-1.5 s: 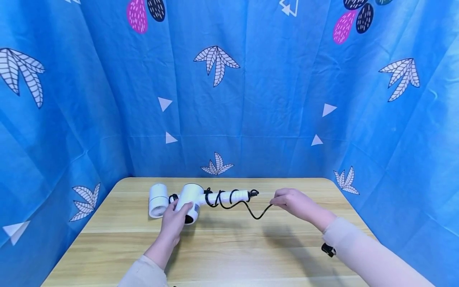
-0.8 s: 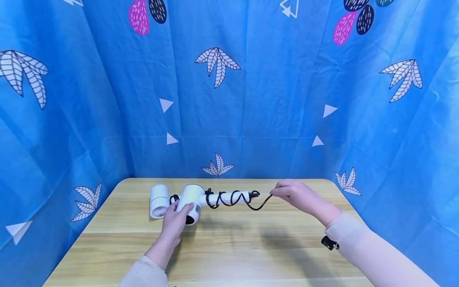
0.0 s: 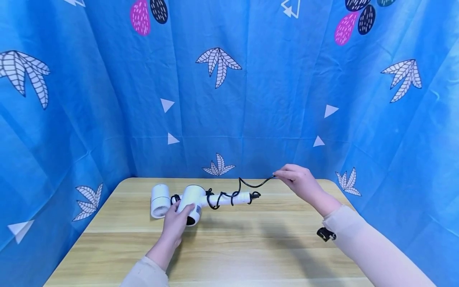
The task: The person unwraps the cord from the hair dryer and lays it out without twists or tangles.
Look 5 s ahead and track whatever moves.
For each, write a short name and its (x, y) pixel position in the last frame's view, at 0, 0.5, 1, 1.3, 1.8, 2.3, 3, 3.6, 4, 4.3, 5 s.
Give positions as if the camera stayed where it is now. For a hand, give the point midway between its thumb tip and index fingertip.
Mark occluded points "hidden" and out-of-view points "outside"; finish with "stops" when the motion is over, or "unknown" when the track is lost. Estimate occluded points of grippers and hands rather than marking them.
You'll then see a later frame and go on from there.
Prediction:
black power cord with plug: (240, 185) (241, 181) (242, 185) (242, 188) (240, 189) (237, 207) (233, 209) (232, 205) (232, 206) (232, 209) (236, 210)
right hand: (274, 178) (275, 172) (273, 174) (272, 176) (271, 181) (271, 186) (270, 192) (266, 197) (264, 200) (261, 199) (259, 187)

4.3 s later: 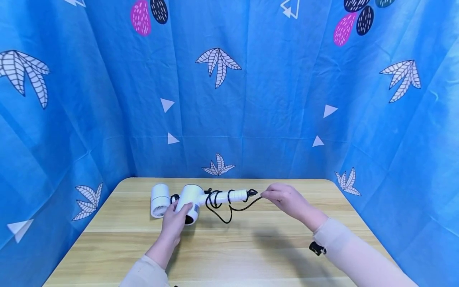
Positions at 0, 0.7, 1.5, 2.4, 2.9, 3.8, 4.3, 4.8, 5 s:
black power cord with plug: (232, 209) (235, 210) (239, 199) (245, 186) (249, 185) (256, 193) (256, 201) (255, 213) (255, 214)
right hand: (261, 198) (258, 187) (263, 167) (272, 151) (277, 153) (289, 166) (290, 178) (292, 192) (293, 195)

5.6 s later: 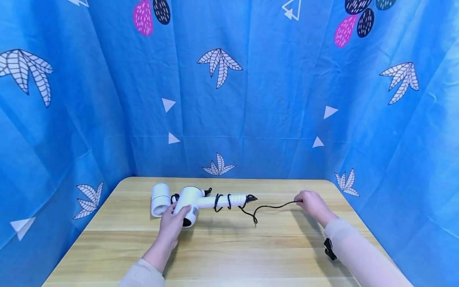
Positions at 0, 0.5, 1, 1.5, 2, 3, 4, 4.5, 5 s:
black power cord with plug: (254, 215) (254, 217) (255, 217) (256, 218) (257, 218) (266, 215) stops
right hand: (294, 203) (295, 207) (296, 212) (295, 215) (297, 215) (294, 214) (283, 209) (272, 205) (262, 206)

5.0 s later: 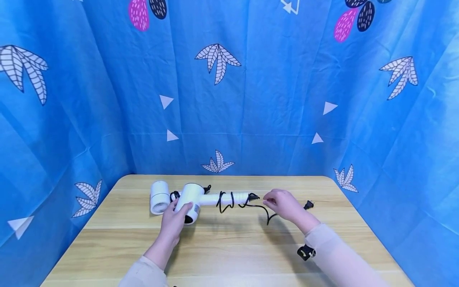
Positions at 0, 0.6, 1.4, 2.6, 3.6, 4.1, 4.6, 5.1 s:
black power cord with plug: (265, 210) (255, 206) (253, 207) (244, 209) (246, 183) (247, 175) (247, 176) (247, 182)
right hand: (261, 203) (251, 208) (249, 209) (249, 210) (257, 184) (258, 176) (256, 177) (255, 184)

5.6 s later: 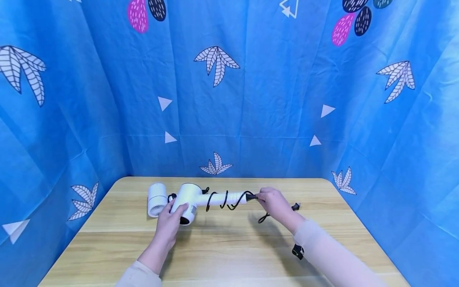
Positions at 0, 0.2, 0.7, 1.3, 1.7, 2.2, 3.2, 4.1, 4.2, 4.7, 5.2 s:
white hair dryer: (195, 199) (195, 199) (194, 199) (194, 199) (192, 200) (193, 202) (193, 202) (190, 200) (189, 200) stops
black power cord with plug: (241, 200) (240, 210) (239, 217) (239, 212) (239, 197) (242, 179) (245, 175) (249, 191) (250, 193) (252, 203) (256, 210)
left hand: (177, 202) (176, 202) (175, 203) (175, 203) (174, 204) (175, 205) (174, 205) (171, 204) (170, 203) (168, 203) (166, 203)
right hand: (252, 200) (251, 207) (253, 210) (255, 202) (256, 190) (258, 175) (263, 170) (266, 187) (267, 188) (273, 196) (279, 201)

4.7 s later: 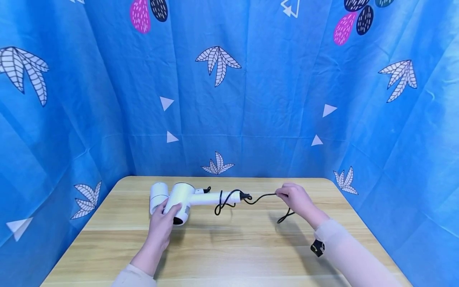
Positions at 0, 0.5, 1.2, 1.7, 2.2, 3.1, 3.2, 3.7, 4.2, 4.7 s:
black power cord with plug: (253, 203) (257, 210) (266, 219) (266, 222) (265, 224) (265, 229) stops
right hand: (274, 195) (280, 201) (289, 206) (289, 208) (287, 210) (286, 212) (286, 212) (285, 209) (281, 207) (269, 205)

